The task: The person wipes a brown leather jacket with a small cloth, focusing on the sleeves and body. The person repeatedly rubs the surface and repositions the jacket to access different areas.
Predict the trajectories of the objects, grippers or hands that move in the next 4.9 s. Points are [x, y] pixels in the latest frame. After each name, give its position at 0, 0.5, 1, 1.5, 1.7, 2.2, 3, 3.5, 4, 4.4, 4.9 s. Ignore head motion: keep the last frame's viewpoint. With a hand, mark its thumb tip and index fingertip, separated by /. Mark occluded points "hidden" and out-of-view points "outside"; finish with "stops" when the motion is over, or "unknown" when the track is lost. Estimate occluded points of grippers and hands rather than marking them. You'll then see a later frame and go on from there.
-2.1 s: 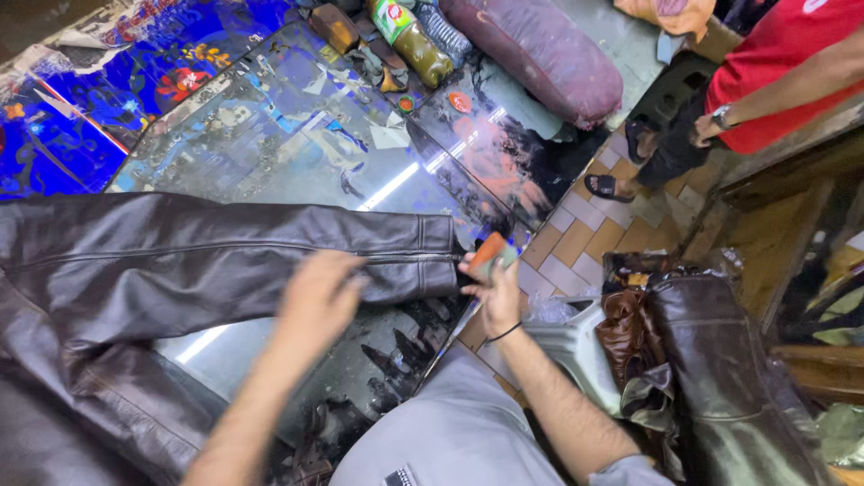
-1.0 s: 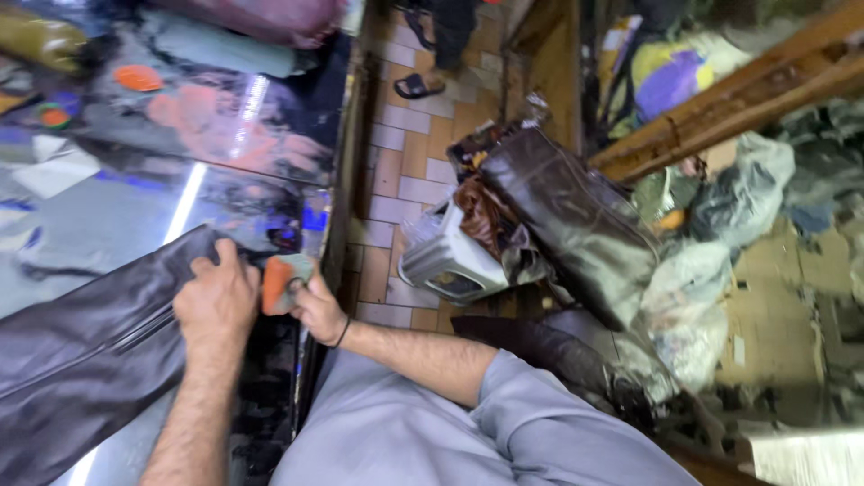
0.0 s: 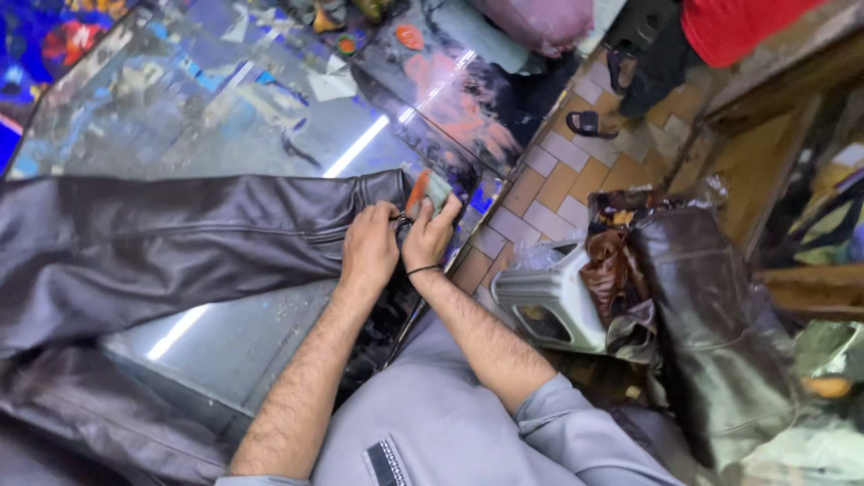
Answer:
dark brown leather jacket: [121, 277] [102, 289] [76, 292] [68, 299] [69, 297] [100, 290] [283, 209] [105, 253] [57, 295] [44, 323] [47, 318]
small orange-stained grey cloth pad: [428, 193] [442, 193] [413, 156] [412, 143] [433, 149] [458, 216] [456, 223] [458, 197] [449, 207] [456, 162] [392, 276]
left hand: [391, 219]/[390, 214] [376, 233]/[374, 223] [385, 223]/[383, 220] [313, 235]/[308, 226] [319, 230]/[311, 218] [369, 258]/[361, 222] [349, 256]/[359, 230] [370, 282]/[365, 251] [374, 276]/[361, 250] [373, 274]/[364, 246] [353, 226]/[359, 213]
right hand: [426, 199]/[445, 189] [446, 195]/[465, 184] [410, 159]/[428, 146] [411, 151]/[430, 136] [433, 157]/[452, 142] [466, 219]/[458, 200] [465, 223]/[454, 204] [467, 208]/[448, 185] [465, 209]/[428, 199] [467, 164]/[436, 152] [397, 277]/[385, 257]

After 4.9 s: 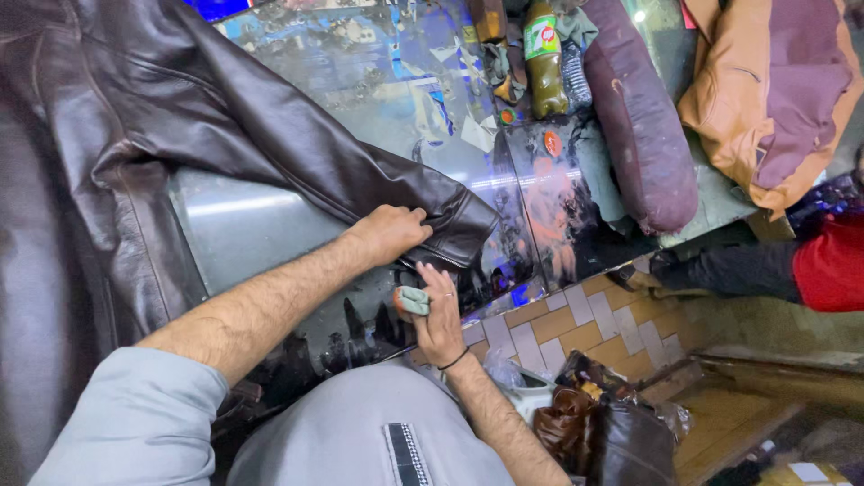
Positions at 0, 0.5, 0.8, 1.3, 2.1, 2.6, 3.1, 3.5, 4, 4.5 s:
dark brown leather jacket: [135, 135] [162, 129] [170, 131] [168, 136] [271, 145] [260, 143] [233, 132] [209, 137] [195, 141] [196, 145]
small orange-stained grey cloth pad: [410, 301] [409, 299] [415, 298] [419, 289] [464, 260] [467, 260] [493, 256] [490, 287] [480, 271] [487, 276]
left hand: [406, 241]/[417, 235] [409, 240]/[420, 224] [408, 244]/[419, 236] [417, 237]/[427, 232] [400, 253]/[427, 245] [391, 261]/[424, 250] [396, 293]/[429, 269] [400, 299]/[432, 274] [404, 301]/[434, 279] [405, 302]/[435, 280]
right hand: [413, 305]/[416, 283] [410, 306]/[416, 281] [415, 302]/[424, 285] [421, 297]/[429, 267] [472, 259]/[466, 241] [476, 257]/[470, 239] [508, 261]/[496, 240] [485, 294]/[502, 279] [478, 270]/[486, 267] [485, 265]/[495, 273]

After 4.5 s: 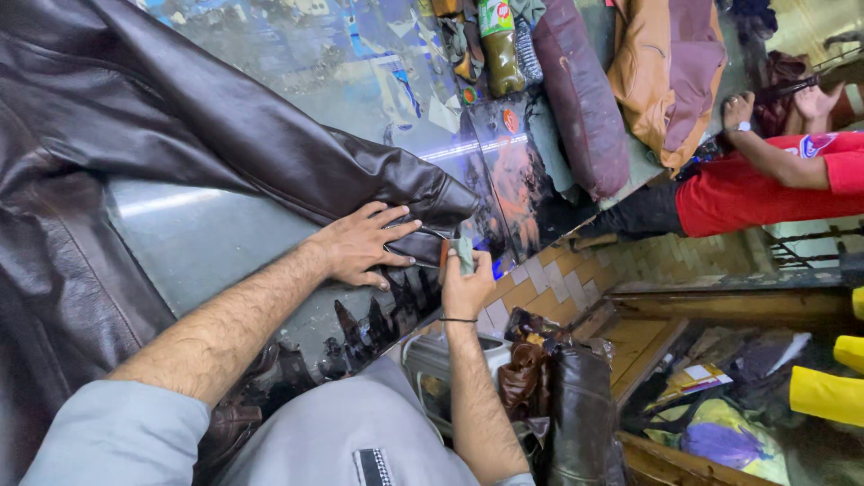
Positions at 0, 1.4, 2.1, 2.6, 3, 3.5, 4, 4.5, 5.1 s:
dark brown leather jacket: [108, 142] [93, 151] [107, 151] [97, 144] [98, 142] [85, 144] [85, 149] [85, 154] [79, 146]
small orange-stained grey cloth pad: [458, 255] [443, 244] [448, 265] [465, 265] [461, 258] [393, 241] [389, 251] [390, 252] [391, 245]
left hand: [384, 292]/[410, 266] [381, 267]/[393, 260] [375, 270]/[392, 262] [376, 268]/[390, 261] [393, 240]/[402, 226] [389, 221]/[408, 197] [392, 217]/[411, 197] [399, 209]/[410, 198] [390, 214]/[407, 197]
right hand: [455, 245]/[464, 251] [444, 249]/[445, 232] [454, 277]/[456, 258] [461, 256]/[468, 256] [457, 261]/[468, 247] [411, 253]/[404, 232] [402, 259]/[387, 247] [404, 254]/[383, 248] [395, 254]/[398, 233]

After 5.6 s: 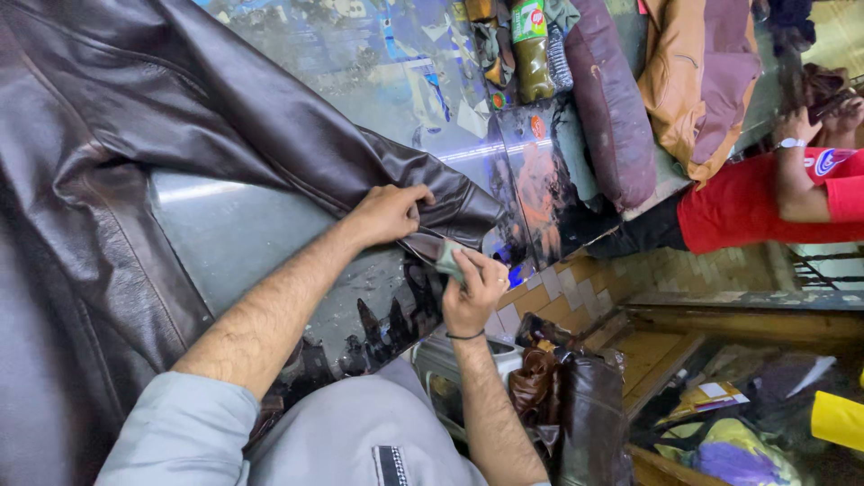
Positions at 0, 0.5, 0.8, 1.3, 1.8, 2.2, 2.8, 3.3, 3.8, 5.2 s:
dark brown leather jacket: [128, 142] [125, 132] [134, 131] [136, 134] [132, 134] [70, 138] outside outside outside hidden
small orange-stained grey cloth pad: [452, 262] [496, 269] [462, 250] [488, 284] [481, 276] [494, 270] [460, 224] [503, 234] [482, 256] [509, 236]
left hand: [413, 219]/[429, 201] [414, 219]/[424, 197] [410, 220]/[420, 198] [407, 221]/[420, 203] [404, 222]/[405, 211] [402, 260]/[418, 238] [132, 171]/[121, 162] [49, 205]/outside outside unknown
right hand: [455, 271]/[455, 250] [503, 283]/[504, 263] [452, 254]/[472, 249] [487, 290]/[496, 281] [475, 276]/[494, 274] [492, 270]/[507, 259] [470, 224]/[465, 207] [513, 237]/[503, 223] [489, 259]/[489, 243] [512, 238]/[511, 227]

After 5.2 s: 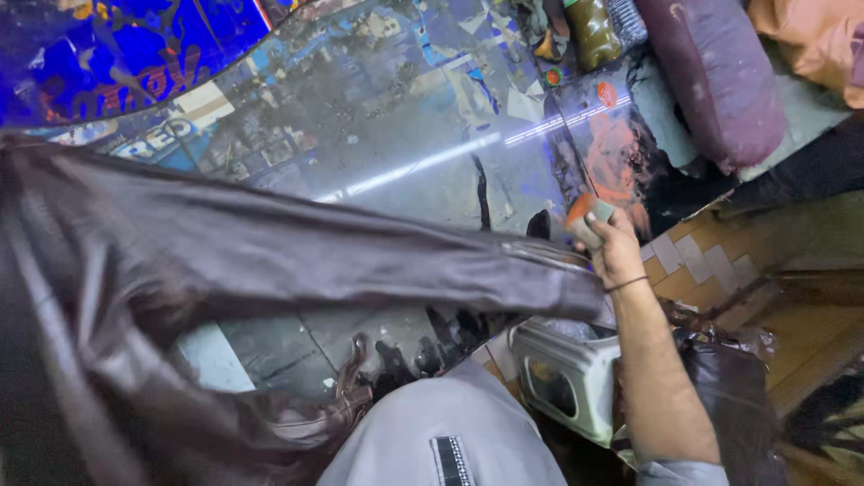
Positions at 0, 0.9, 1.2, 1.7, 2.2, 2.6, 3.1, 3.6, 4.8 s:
dark brown leather jacket: hidden [204, 247] [230, 241] [322, 228] [330, 227] [326, 228] [333, 228] [328, 223] [313, 220]
small orange-stained grey cloth pad: [589, 219] [544, 207] [570, 222] [637, 165] [617, 86] [637, 119] [614, 140] [605, 157] [608, 174]
right hand: [591, 220]/[590, 209] [559, 211]/[562, 191] [580, 228]/[598, 207] [634, 168]/[649, 153] [616, 87]/[626, 70] [650, 101]/[640, 99] [636, 135]/[638, 120] [624, 167]/[615, 157] [609, 174]/[613, 157]

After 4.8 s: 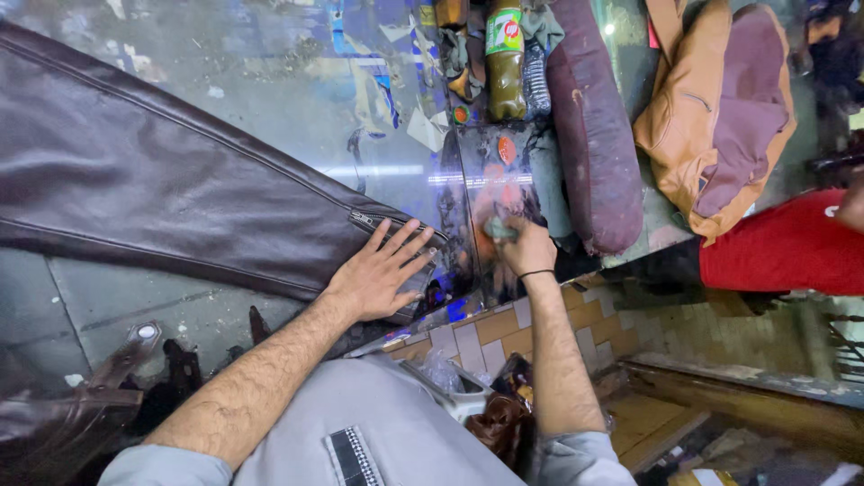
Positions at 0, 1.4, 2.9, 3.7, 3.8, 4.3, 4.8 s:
dark brown leather jacket: [149, 175] [112, 186] [136, 192] [144, 197] [139, 196] [119, 197] [121, 208]
small orange-stained grey cloth pad: [499, 228] [421, 249] [499, 253] [471, 252] [488, 249] [438, 240] [435, 277]
left hand: [417, 296]/[430, 252] [399, 306]/[400, 244] [395, 313]/[405, 255] [391, 316]/[406, 253] [393, 316]/[406, 246] [399, 316]/[403, 233] [371, 309]/[399, 230]
right hand: [499, 228]/[507, 214] [437, 264]/[436, 245] [488, 260]/[506, 252] [467, 263]/[477, 259] [470, 261]/[485, 256] [453, 244]/[466, 237] [432, 287]/[436, 264]

